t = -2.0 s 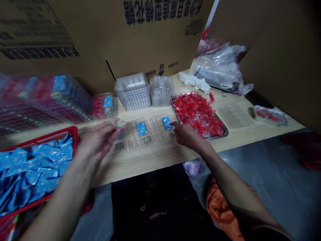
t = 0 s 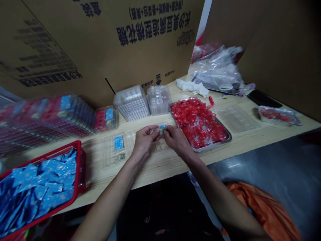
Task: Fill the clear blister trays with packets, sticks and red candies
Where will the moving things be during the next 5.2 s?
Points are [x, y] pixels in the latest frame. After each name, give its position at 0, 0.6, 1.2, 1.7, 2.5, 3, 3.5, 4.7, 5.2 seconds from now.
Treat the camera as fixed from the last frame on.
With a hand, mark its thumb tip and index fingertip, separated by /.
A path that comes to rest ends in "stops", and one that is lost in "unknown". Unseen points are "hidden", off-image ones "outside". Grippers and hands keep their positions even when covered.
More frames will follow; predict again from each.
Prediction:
small green packet: [162, 132] [161, 132] [164, 131] [170, 142] [168, 145] [169, 144] stops
left hand: [164, 131]/[159, 128] [162, 132]/[162, 127] [166, 131]/[164, 128] [168, 137]/[170, 135] [151, 128]/[150, 124] [17, 169]/[20, 163] [48, 167]/[33, 143] outside outside
right hand: [164, 132]/[161, 135] [165, 132]/[160, 133] [163, 131]/[162, 133] [181, 142]/[174, 136] [177, 151]/[167, 148] unknown

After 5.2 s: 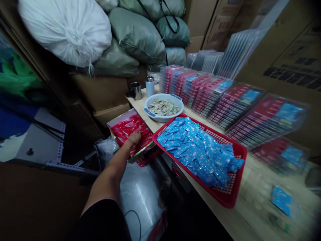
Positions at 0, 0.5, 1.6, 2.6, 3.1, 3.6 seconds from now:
bunch of red sticks: hidden [158, 141] [276, 159] outside [220, 111] hidden
left hand: [144, 135]/[142, 133] [163, 131]/[164, 128] [275, 167]/[263, 161] outside/[300, 196] [231, 118]/[219, 109] [288, 200]/[281, 184]

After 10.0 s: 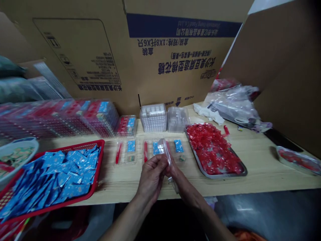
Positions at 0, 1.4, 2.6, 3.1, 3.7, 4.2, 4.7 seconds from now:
small clear blister tray: [169, 163] [179, 168] [183, 182] stops
handful of red wrapped candies: hidden hidden [212, 153] [193, 150] [185, 152] [185, 158] hidden
left hand: [169, 159]/[168, 162] [152, 177]/[154, 167] [197, 151]/[198, 148] [196, 145]/[193, 142] [181, 148]/[184, 141] [174, 148]/[173, 142] [166, 157]/[166, 152]
right hand: [167, 167]/[161, 151] [194, 181]/[190, 175] [211, 148]/[209, 142] [198, 148]/[195, 144] [185, 145]/[182, 145] [182, 152]/[179, 151] [186, 171]/[183, 172]

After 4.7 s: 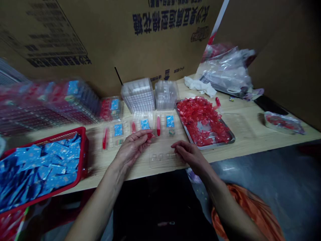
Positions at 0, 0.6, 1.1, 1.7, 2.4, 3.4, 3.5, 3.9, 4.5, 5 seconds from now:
red wrapped candy: [149, 136] hidden hidden hidden [151, 158] stops
red wrapped candy: hidden hidden hidden hidden [151, 141] [155, 147] [155, 146] [154, 149] [153, 149] [156, 152]
left hand: [151, 136]/[152, 131] [154, 159]/[154, 159] [154, 162]/[156, 160] [151, 162]/[156, 154] [153, 144]/[152, 138] [154, 147]/[153, 145] [154, 147]/[153, 142] [152, 150]/[155, 143] [150, 148]/[153, 145] [151, 151]/[156, 148]
right hand: [174, 147]/[172, 148] [171, 145]/[168, 146] [166, 153]/[161, 154] [163, 154]/[158, 152] [156, 152]/[154, 141] [157, 146]/[157, 147] [156, 147]/[157, 147] [155, 147]/[157, 150] [154, 149]/[156, 151] [161, 152]/[161, 153]

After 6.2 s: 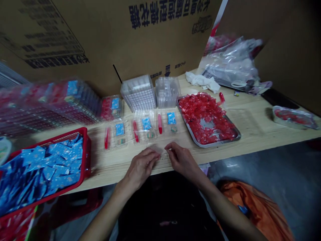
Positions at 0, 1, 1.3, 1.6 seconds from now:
left hand: [158, 158]/[164, 157] [162, 139]/[162, 136] [162, 140]/[160, 135] [163, 147]/[163, 142]
right hand: [168, 152]/[165, 151] [171, 138]/[164, 138] [163, 145]/[163, 141] [170, 141]/[170, 140]

